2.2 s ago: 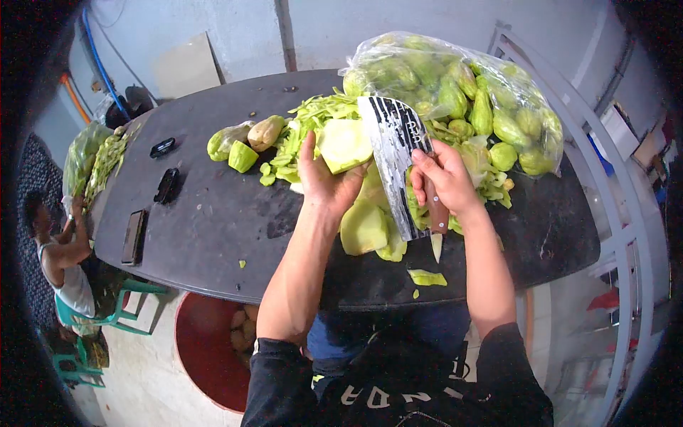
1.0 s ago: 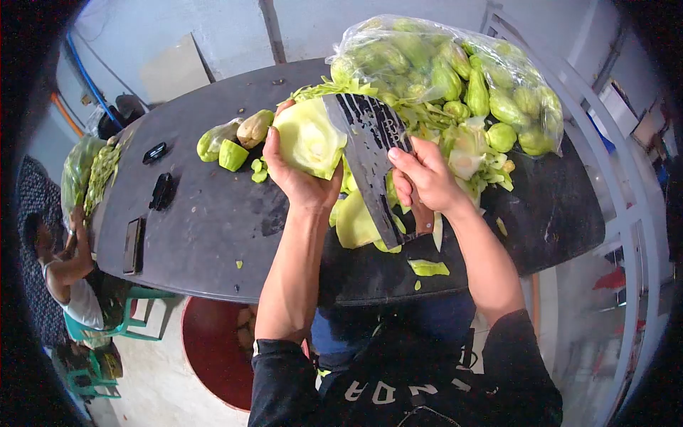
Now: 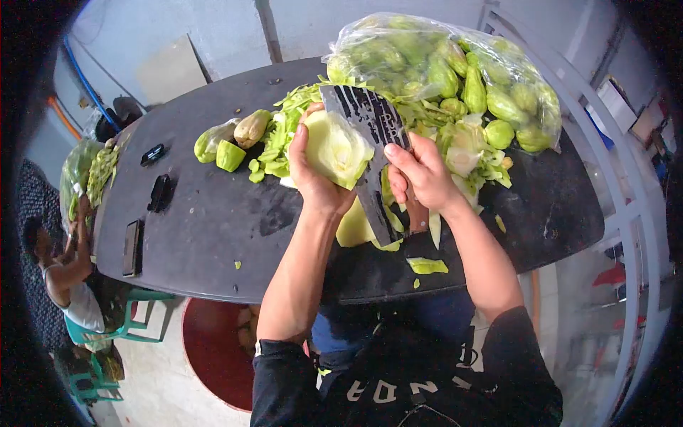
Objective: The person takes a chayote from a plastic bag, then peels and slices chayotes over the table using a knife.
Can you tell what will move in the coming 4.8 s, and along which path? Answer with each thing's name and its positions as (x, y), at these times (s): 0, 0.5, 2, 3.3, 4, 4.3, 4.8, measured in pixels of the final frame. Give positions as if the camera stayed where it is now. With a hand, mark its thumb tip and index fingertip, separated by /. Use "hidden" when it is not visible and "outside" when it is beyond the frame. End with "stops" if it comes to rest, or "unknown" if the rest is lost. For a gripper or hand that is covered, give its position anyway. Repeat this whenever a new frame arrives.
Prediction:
cleaver knife with wooden handle: (374, 152) hidden (303, 169) (435, 102) (454, 95) (455, 96) (454, 101)
peeled chayote half: (336, 147) (290, 139) (306, 138) (282, 154) hidden hidden hidden
peeled chayote half: (354, 226) (354, 226) (354, 226) (354, 226) (354, 226) (354, 226) (384, 211)
left hand: (298, 124)/(325, 105) (245, 133)/(268, 113) (258, 144)/(279, 103) (299, 157)/(280, 120) (286, 332)/(296, 335) (283, 316)/(283, 315) (389, 217)/(357, 191)
right hand: (389, 146)/(393, 161) (363, 184)/(374, 184) (336, 197)/(340, 184) (443, 131)/(456, 141) (457, 123)/(467, 136) (458, 125)/(468, 138) (460, 128)/(473, 139)

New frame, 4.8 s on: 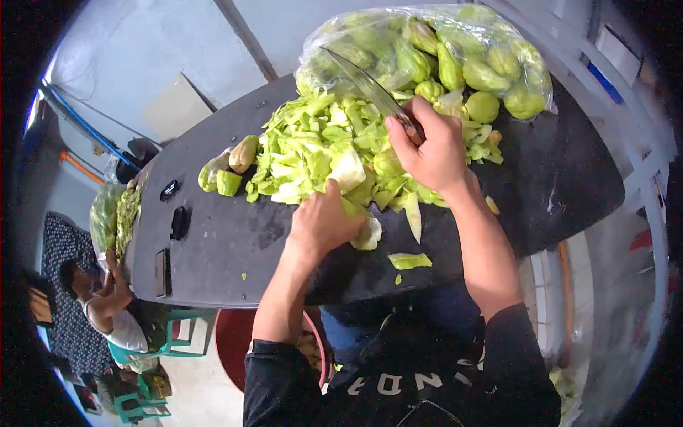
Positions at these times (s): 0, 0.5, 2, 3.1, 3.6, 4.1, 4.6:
cleaver knife with wooden handle: (376, 94) (356, 106) (302, 151) (319, 164) (319, 163) (318, 160) (315, 153)
peeled chayote half: (350, 213) (301, 187) (273, 133) (257, 160) (258, 167) (257, 171) (266, 172)
left hand: (362, 217)/(330, 197) (266, 182)/(285, 168) (231, 137)/(257, 124) (210, 161)/(238, 137) (213, 167)/(239, 145) (209, 176)/(239, 147) (218, 178)/(248, 149)
right hand: (390, 119)/(408, 127) (377, 133)/(394, 136) (335, 175)/(338, 164) (325, 158)/(338, 171) (327, 160)/(347, 173) (322, 163)/(342, 174) (319, 159)/(338, 174)

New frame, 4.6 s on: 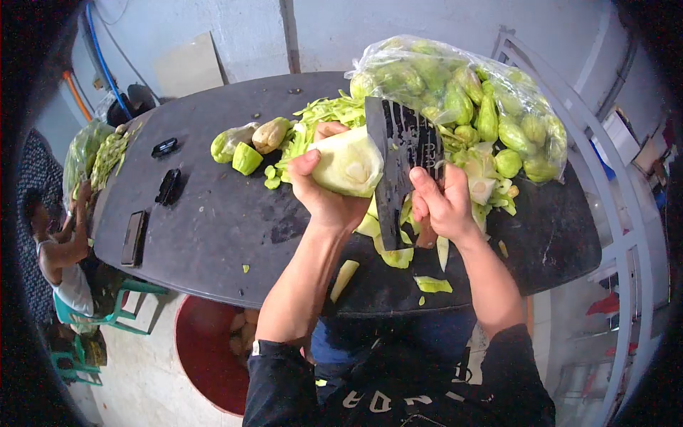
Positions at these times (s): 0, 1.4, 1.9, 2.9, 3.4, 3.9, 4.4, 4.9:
cleaver knife with wooden handle: (406, 162) (416, 173) (308, 201) (332, 214) (331, 205) (330, 202) (328, 196) (330, 202)
peeled chayote half: (347, 162) (360, 168) (283, 148) (297, 153) (304, 150) (310, 147) (319, 146) (307, 148)
left hand: (306, 148)/(343, 131) (324, 142)/(358, 132) (236, 158)/(262, 117) (253, 164)/(278, 113) (261, 160)/(289, 113) (262, 162)/(291, 109) (271, 151)/(308, 112) (260, 157)/(294, 115)
right hand: (413, 170)/(417, 189) (424, 172)/(435, 183) (345, 224)/(342, 215) (359, 240)/(363, 234) (361, 227)/(364, 225) (359, 226)/(364, 221) (355, 226)/(360, 217) (360, 229)/(364, 220)

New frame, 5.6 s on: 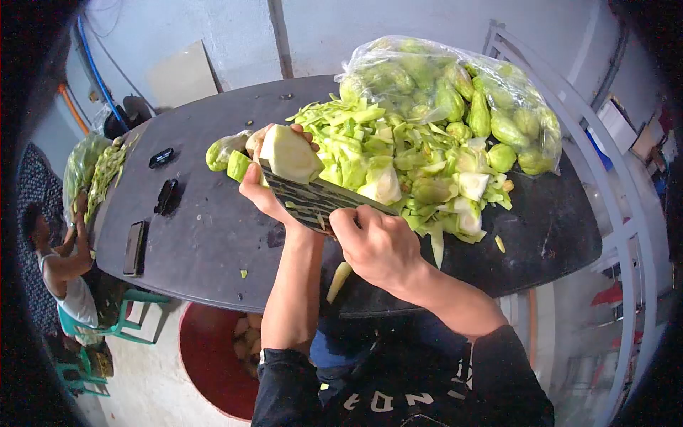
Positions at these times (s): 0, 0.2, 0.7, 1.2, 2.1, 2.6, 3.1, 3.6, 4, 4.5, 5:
cleaver knife with wooden handle: (316, 202) (317, 197) (334, 174) (352, 167) (379, 154) (329, 193) (327, 191) (323, 185) (348, 171) (365, 165) (388, 173)
peeled chayote half: (290, 155) (310, 154) (310, 157) (304, 163) (317, 154) (297, 153) (296, 153) (314, 151) (321, 162) (317, 157) (305, 155)
left hand: (246, 166)/(277, 124) (259, 164)/(296, 125) (273, 155)/(301, 120) (269, 153)/(296, 123) (275, 155)/(299, 121) (257, 160)/(280, 124) (257, 160)/(284, 123) (269, 165)/(295, 123) (284, 152)/(311, 123) (280, 154)/(298, 123) (262, 145)/(309, 117)
right hand: (344, 228)/(347, 218) (345, 220)/(347, 211) (358, 199)/(364, 193) (361, 188)/(368, 188) (377, 175)/(379, 179) (359, 218)/(360, 212) (357, 215)/(358, 210) (357, 212)/(360, 206) (369, 197)/(374, 195) (372, 189)/(379, 187) (402, 171)/(408, 187)

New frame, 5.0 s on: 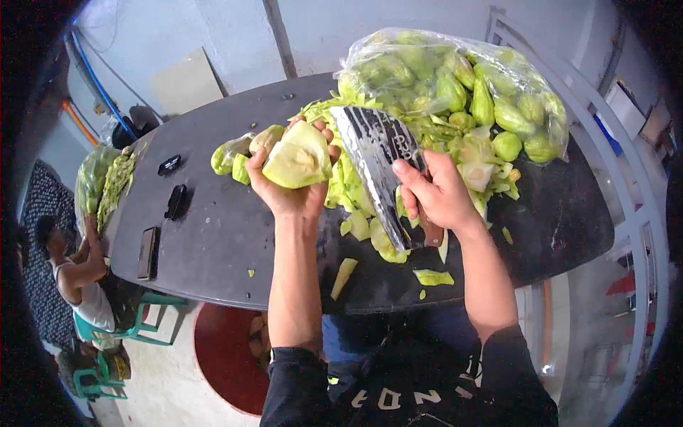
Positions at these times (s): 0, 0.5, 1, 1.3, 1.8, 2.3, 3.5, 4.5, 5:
cleaver knife with wooden handle: (382, 169) (380, 180) (382, 186) (375, 185) (385, 164) (442, 109) (319, 203) (319, 194) (320, 180)
peeled chayote half: (298, 156) (302, 166) (318, 169) (314, 169) (355, 155) (322, 145) (300, 154) (306, 152) (312, 148)
left hand: (255, 150)/(300, 118) (265, 148)/(311, 121) (279, 150)/(333, 124) (275, 148)/(331, 127) (340, 127)/(340, 127) (283, 128)/(323, 114) (264, 155)/(281, 130) (271, 161)/(284, 127) (275, 160)/(293, 125)
right hand: (395, 166)/(403, 181) (394, 175)/(407, 191) (385, 180)/(398, 191) (379, 181)/(392, 194) (382, 161)/(388, 176) (440, 125)/(444, 129) (350, 218)/(350, 212) (351, 217)/(351, 208) (355, 205)/(356, 197)

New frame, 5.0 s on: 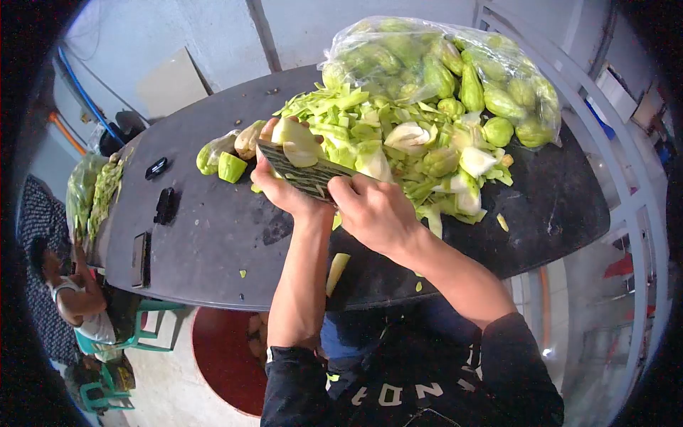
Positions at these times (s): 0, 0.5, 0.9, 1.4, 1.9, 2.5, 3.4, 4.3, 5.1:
cleaver knife with wooden handle: (305, 175) (334, 158) (367, 125) (409, 99) (430, 90) (504, 79) (571, 97) (541, 87) (493, 91)
peeled chayote half: (296, 142) (298, 149) (301, 148) (340, 159) (338, 156) (223, 261) hidden hidden hidden
whole green chayote: (439, 76) (439, 76) (439, 76) (439, 76) (439, 76) (439, 76) (439, 76) (444, 78) (395, 82)
left hand: (258, 156)/(275, 118) (264, 143)/(286, 116) (263, 143)/(292, 113) (301, 145)/(339, 117) (296, 139)/(338, 118) (188, 258)/(221, 226) (256, 338)/(263, 307) (444, 90)/(453, 85) (372, 79)/(375, 75)
right hand: (343, 198)/(344, 190) (349, 179)/(353, 177) (371, 160)/(384, 154) (363, 159)/(406, 134) (390, 144)/(420, 124) (484, 100)/(498, 96) (560, 106)/(562, 102) (530, 111)/(543, 103) (496, 119)/(501, 111)

